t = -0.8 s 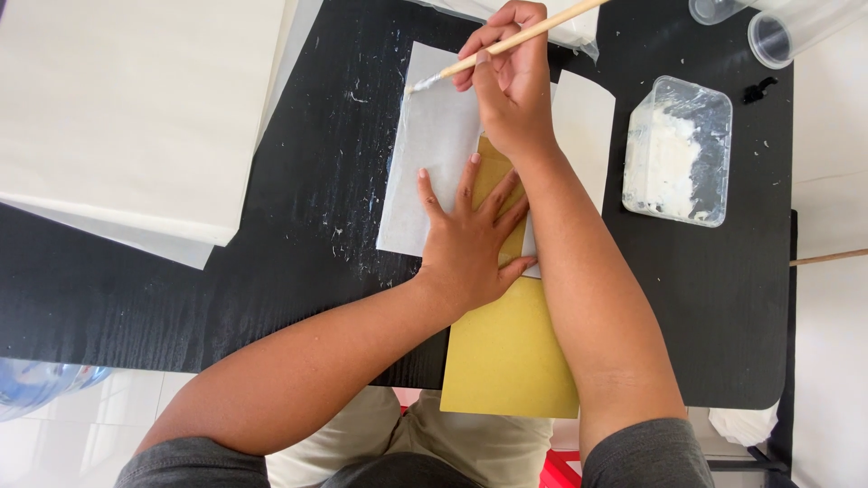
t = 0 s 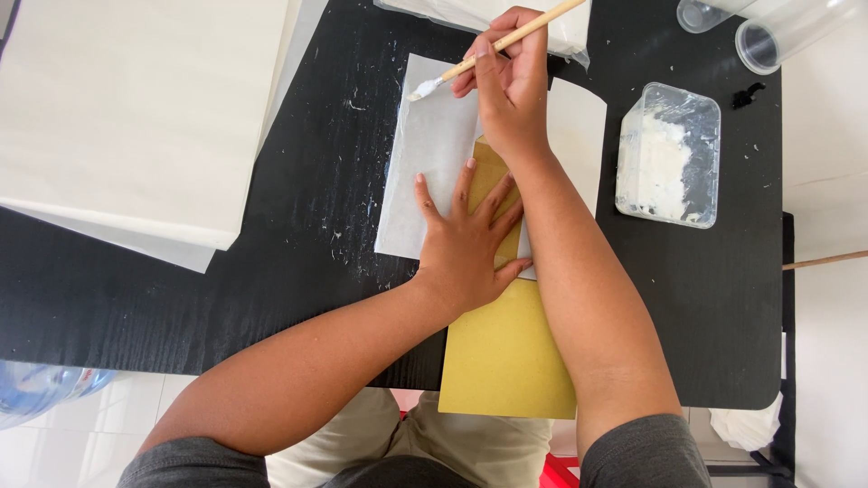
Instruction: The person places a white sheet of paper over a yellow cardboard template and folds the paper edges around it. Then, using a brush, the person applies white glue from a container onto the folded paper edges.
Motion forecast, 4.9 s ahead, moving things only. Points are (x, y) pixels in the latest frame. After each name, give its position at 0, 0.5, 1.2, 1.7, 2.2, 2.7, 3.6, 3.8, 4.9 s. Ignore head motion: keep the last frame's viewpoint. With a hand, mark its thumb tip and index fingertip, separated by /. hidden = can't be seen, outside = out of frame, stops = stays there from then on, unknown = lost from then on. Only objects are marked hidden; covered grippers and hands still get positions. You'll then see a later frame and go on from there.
wooden glue brush: (507, 41) (507, 34) (517, 46) (513, 46) (490, 56) (509, 47) (493, 43) (487, 42) (527, 45)
right hand: (483, 41)/(489, 32) (480, 35)/(488, 32) (477, 57)/(490, 41) (484, 44)/(497, 33) (459, 63)/(466, 53) (484, 48)/(493, 33) (481, 34)/(489, 35) (471, 36)/(481, 39) (466, 59)/(467, 39)

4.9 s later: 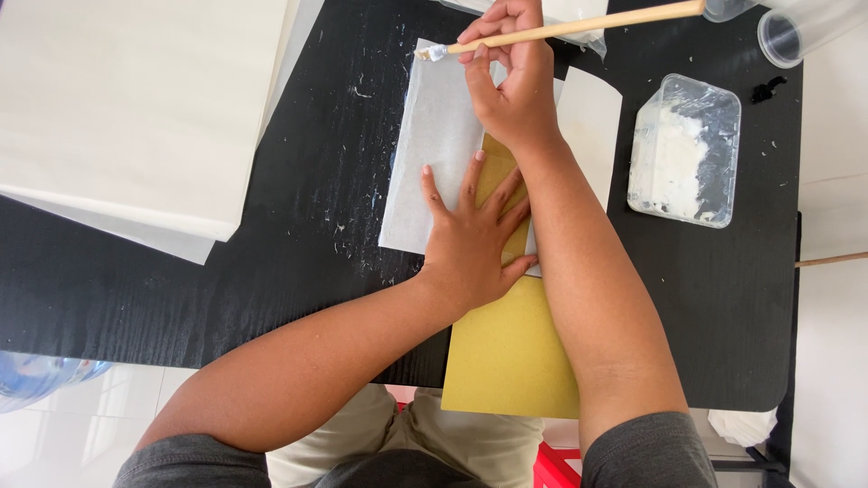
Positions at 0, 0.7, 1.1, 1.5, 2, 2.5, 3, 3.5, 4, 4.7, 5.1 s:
wooden glue brush: (542, 31) (511, 25) (541, 19) (515, 29) (527, 22) (532, 18) (574, 26) (529, 46) (562, 12) (636, 24) (701, 109)
right hand: (477, 45)/(479, 23) (488, 22)/(500, 25) (486, 25)/(491, 24) (471, 39)/(475, 37) (484, 30)/(486, 25) (489, 23)/(493, 22) (498, 21)/(500, 16) (469, 39)/(463, 27) (477, 27)/(489, 26) outside (733, 53)/(746, 25)

